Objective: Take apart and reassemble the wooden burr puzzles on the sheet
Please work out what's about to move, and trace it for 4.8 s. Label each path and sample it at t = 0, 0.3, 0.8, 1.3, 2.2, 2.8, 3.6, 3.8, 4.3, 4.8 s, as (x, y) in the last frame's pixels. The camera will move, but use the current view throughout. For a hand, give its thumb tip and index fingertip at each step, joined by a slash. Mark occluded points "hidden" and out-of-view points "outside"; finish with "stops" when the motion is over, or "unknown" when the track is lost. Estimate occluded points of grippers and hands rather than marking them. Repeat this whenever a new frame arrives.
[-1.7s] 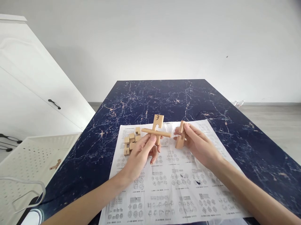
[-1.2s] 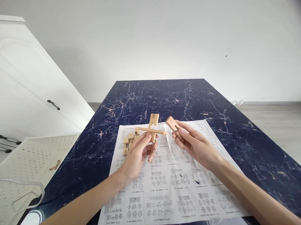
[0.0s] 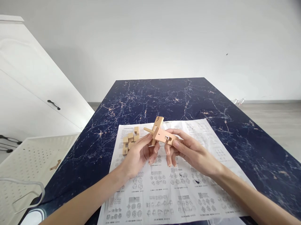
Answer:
flat slotted wooden piece marked 3: (158, 126) (158, 126) (158, 127) (165, 136) (190, 116) (207, 123) stops
flat slotted wooden piece marked 2: (150, 131) (150, 132) (151, 133) (171, 145) (190, 116) (206, 123) stops
flat notched wooden piece marked 1: (166, 137) (165, 138) (166, 139) (161, 141) (189, 115) (205, 122) stops
pale notched wooden block marked 1: (125, 146) (125, 146) (125, 146) (125, 146) (125, 146) (125, 146) hidden hidden hidden (153, 152)
pale notched wooden block marked 3: (136, 133) (136, 133) (136, 133) (136, 133) (136, 133) (136, 133) (139, 137) (139, 138) (140, 140) (159, 150)
left hand: (156, 133)/(157, 148) (156, 134)/(159, 147) (156, 136)/(161, 148) (164, 147)/(168, 162) (172, 153)/(168, 164) (175, 156)/(169, 166) (147, 136)/(141, 131) (147, 136)/(145, 132) (147, 138)/(141, 132) (166, 165)/(166, 137)
right hand: (173, 141)/(163, 134) (172, 142)/(163, 132) (172, 142)/(163, 133) (171, 143)/(169, 150) (188, 122)/(190, 119) (182, 125)/(187, 129) (175, 132)/(178, 138) (175, 131)/(179, 139) (174, 132)/(178, 140) (166, 143)/(167, 145)

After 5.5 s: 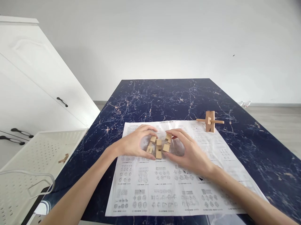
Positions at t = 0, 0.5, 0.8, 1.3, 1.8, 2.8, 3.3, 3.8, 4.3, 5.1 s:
pale notched wooden block marked 1: (151, 145) (155, 135) (157, 133) (160, 136) (163, 143) (171, 143) (173, 144) (171, 140) (172, 141) (169, 141)
pale notched wooden block marked 3: (167, 143) (172, 141) (171, 138) (171, 140) (171, 140) (182, 129) (180, 131) (176, 129) (179, 131) (179, 131)
left hand: (156, 161)/(160, 139) (164, 148)/(160, 126) (165, 144)/(160, 124) (168, 149)/(164, 126) (175, 160)/(175, 132) (165, 146)/(171, 139) (164, 145)/(168, 149) (166, 144)/(166, 145) (169, 140)/(172, 138) (174, 151)/(175, 128)
right hand: (165, 152)/(164, 134) (166, 148)/(170, 137) (171, 138)/(168, 135) (169, 142)/(168, 140) (170, 140)/(169, 138) (186, 124)/(183, 127) (185, 124)/(183, 129) (183, 125)/(177, 136) (186, 124)/(178, 129) (189, 127)/(182, 137)

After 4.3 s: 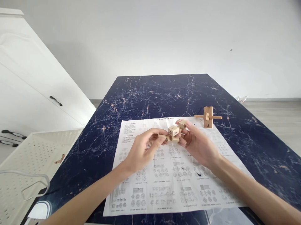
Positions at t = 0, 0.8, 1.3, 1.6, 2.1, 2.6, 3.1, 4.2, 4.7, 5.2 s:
pale notched wooden block marked 1: (169, 139) (166, 139) (162, 136) (164, 138) (166, 147) (167, 150) (167, 147) (152, 131) (160, 134) (160, 136)
pale notched wooden block marked 2: hidden hidden hidden hidden hidden hidden hidden (154, 147) (161, 142) (169, 137)
pale notched wooden block marked 3: (176, 129) (176, 128) (165, 135) (164, 136) (163, 139) (162, 141) (164, 139) (152, 127) (158, 129) (158, 131)
left hand: (167, 138)/(169, 135) (172, 149)/(172, 125) (174, 148)/(166, 126) (177, 153)/(168, 126) (178, 160)/(171, 133) (178, 163)/(169, 136) (179, 163)/(170, 137) (159, 125)/(159, 137) (169, 140)/(163, 128) (169, 146)/(160, 124)
right hand: (184, 121)/(176, 126) (187, 123)/(180, 134) (169, 136)/(167, 134) (169, 137)/(173, 141) (171, 135)/(181, 151) (169, 136)/(179, 153) (170, 133)/(183, 154) (162, 151)/(155, 140) (162, 149)/(161, 149) (170, 133)/(169, 135)

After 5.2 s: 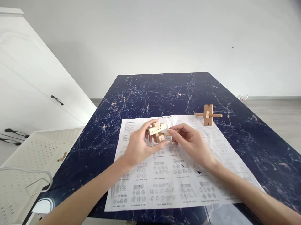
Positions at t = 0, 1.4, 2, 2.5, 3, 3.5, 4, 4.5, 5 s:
pale notched wooden block marked 1: (160, 134) (162, 140) (163, 137) (157, 138) (176, 122) (184, 114) stops
pale notched wooden block marked 2: (168, 135) (166, 138) (165, 134) (159, 144) (177, 124) (185, 116) stops
pale notched wooden block marked 3: (158, 129) (160, 135) (161, 132) (158, 142) (176, 122) (185, 115) stops
left hand: (169, 143)/(159, 122) (169, 146)/(166, 127) (172, 147)/(168, 128) (172, 148)/(171, 137) (169, 140)/(163, 125) (168, 137)/(166, 132) (166, 138)/(167, 138) (157, 143)/(160, 147) (157, 143)/(160, 145)
right hand: (170, 130)/(168, 133) (167, 140)/(169, 141) (169, 136)/(167, 134) (171, 136)/(174, 150) (181, 119)/(181, 129) (184, 119)/(180, 120) (172, 128)/(173, 134) (168, 140)/(168, 146) (172, 145)/(176, 153)

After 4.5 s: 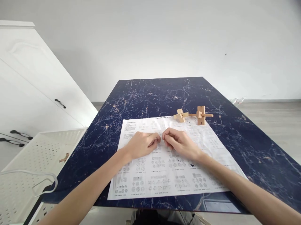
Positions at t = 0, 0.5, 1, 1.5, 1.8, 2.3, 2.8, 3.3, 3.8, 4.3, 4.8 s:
left hand: (155, 141)/(157, 144) (155, 140)/(158, 143) (155, 140)/(158, 142) (155, 140)/(158, 143) (154, 140)/(157, 143) (139, 121)/(141, 124) (139, 123)/(141, 125) (139, 123)/(141, 124) stops
right hand: (165, 137)/(164, 142) (168, 141)/(171, 148) (168, 141)/(173, 148) (167, 141)/(173, 148) (167, 141)/(174, 147) (166, 141)/(171, 146) (174, 143)/(178, 149) (174, 141)/(177, 147) (174, 140)/(176, 147) (173, 139)/(176, 144) (183, 119)/(189, 126)

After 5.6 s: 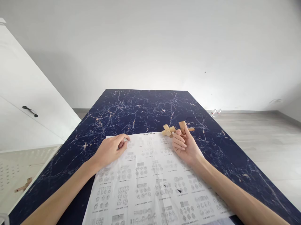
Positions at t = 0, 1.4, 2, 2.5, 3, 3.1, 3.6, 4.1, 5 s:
flat slotted wooden piece marked 3: (186, 129) (152, 165) (150, 165) (148, 166) (150, 163) (150, 163) (152, 152) (153, 151) (155, 155)
flat slotted wooden piece marked 2: (183, 128) (145, 164) (145, 166) (144, 167) (145, 161) (144, 160) (149, 146) (148, 148) (132, 151)
flat notched wooden piece marked 1: (182, 131) (143, 159) (143, 162) (144, 161) (143, 157) (143, 157) (140, 159) (120, 144) (120, 151)
left hand: (127, 142)/(129, 142) (147, 178)/(153, 153) (149, 179)/(152, 154) (147, 182)/(152, 155) (151, 183)/(151, 161) (150, 180)/(150, 162) (148, 167)/(143, 166) (126, 137)/(124, 133) (136, 168)/(138, 141)
right hand: (182, 123)/(181, 135) (148, 179)/(158, 182) (149, 162)/(159, 172) (149, 162)/(160, 173) (152, 159)/(160, 171) (151, 160)/(160, 171) (156, 151)/(164, 162) (156, 150)/(166, 162) (159, 151)/(169, 163)

